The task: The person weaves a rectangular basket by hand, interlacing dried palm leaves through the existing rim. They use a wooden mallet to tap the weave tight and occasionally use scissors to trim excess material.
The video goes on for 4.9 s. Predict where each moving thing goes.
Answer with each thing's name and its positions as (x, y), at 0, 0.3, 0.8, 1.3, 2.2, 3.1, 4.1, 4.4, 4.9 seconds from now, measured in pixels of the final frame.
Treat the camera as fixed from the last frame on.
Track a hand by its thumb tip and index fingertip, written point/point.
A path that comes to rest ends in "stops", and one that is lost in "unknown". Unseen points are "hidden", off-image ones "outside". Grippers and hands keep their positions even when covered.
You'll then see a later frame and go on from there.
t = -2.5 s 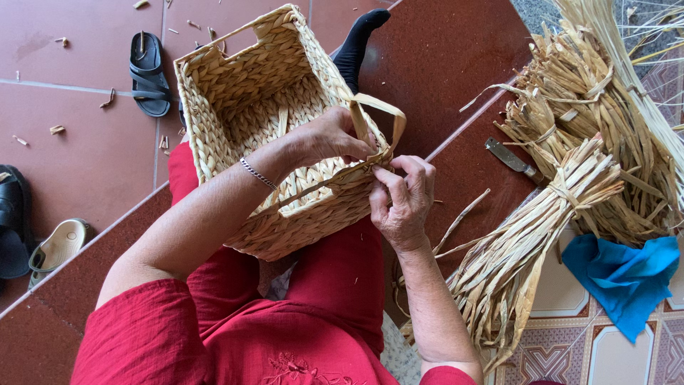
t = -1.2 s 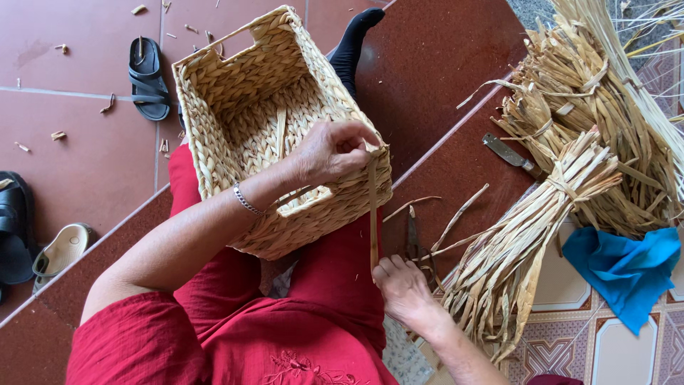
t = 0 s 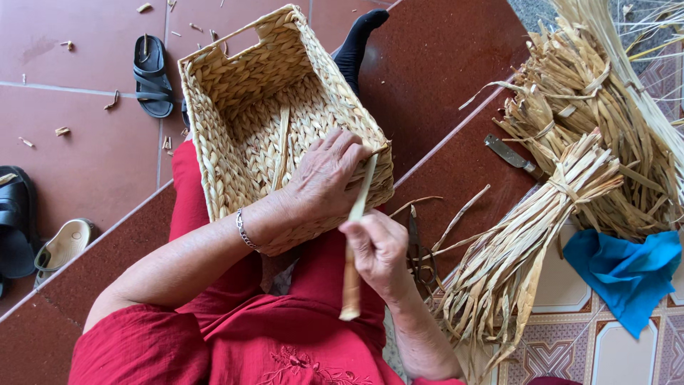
dried palm leaf weaving strip: (354, 230) (299, 85) (315, 100) (322, 90) (360, 116) (359, 121) (365, 127) (369, 187) (358, 217)
left hand: (360, 176)/(360, 157) (347, 135)/(353, 146) (314, 91)/(295, 45) (310, 70)/(298, 88) (373, 153)/(373, 146) (371, 153)/(373, 153) (366, 158)/(368, 147) (366, 157)/(363, 161) (360, 163)/(359, 155)
right hand: (350, 232)/(349, 237) (386, 157)/(396, 136) (368, 176)/(376, 161) (387, 179)/(379, 159) (392, 187)/(379, 165) (378, 167)/(386, 161) (383, 173)/(386, 179) (374, 246)/(378, 250) (361, 259)/(365, 251)

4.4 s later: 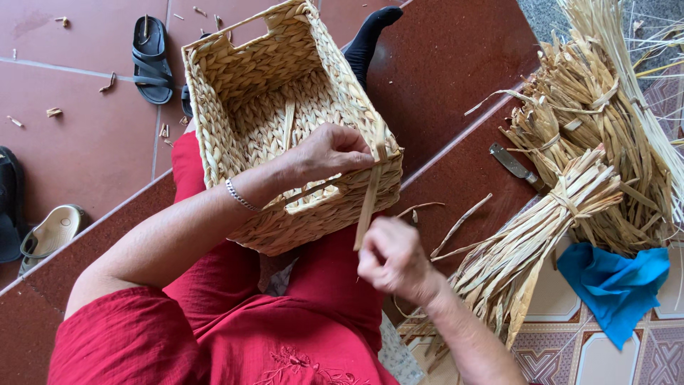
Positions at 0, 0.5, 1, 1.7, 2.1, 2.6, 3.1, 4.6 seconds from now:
dried palm leaf weaving strip: (372, 190) (358, 220) (363, 233) (353, 241) (305, 107) (325, 103) (332, 98) (358, 128)
left hand: (371, 159)/(367, 163) (364, 166)/(364, 157) (370, 173)/(372, 159) (364, 176)/(368, 159) (356, 135)/(360, 154) (319, 90)/(299, 39) (322, 85)/(328, 116) (366, 167)/(370, 157)
right hand: (373, 250)/(378, 255) (359, 262)/(364, 254) (364, 204)/(361, 216) (352, 223)/(360, 241) (389, 172)/(398, 157) (373, 173)/(398, 151) stops

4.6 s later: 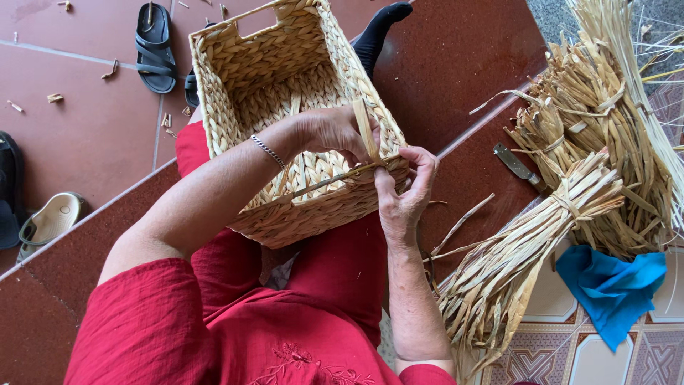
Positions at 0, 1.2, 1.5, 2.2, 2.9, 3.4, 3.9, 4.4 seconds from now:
dried palm leaf weaving strip: (363, 123) (367, 125) (363, 121) (375, 154) (361, 219) (362, 228) (383, 231) (355, 86)
left hand: (370, 163)/(374, 152) (377, 157)/(378, 160) (373, 158)/(373, 159) (368, 168)/(369, 140) (366, 164)/(368, 153) (368, 163)/(359, 159) (364, 171)/(365, 161) (362, 149)/(359, 153)
right hand: (380, 172)/(402, 152) (374, 171)/(382, 168) (375, 164)/(378, 165) (384, 193)/(388, 197) (352, 278)/(366, 273) (360, 208)/(363, 218) (382, 216)/(379, 231) (391, 167)/(398, 150)

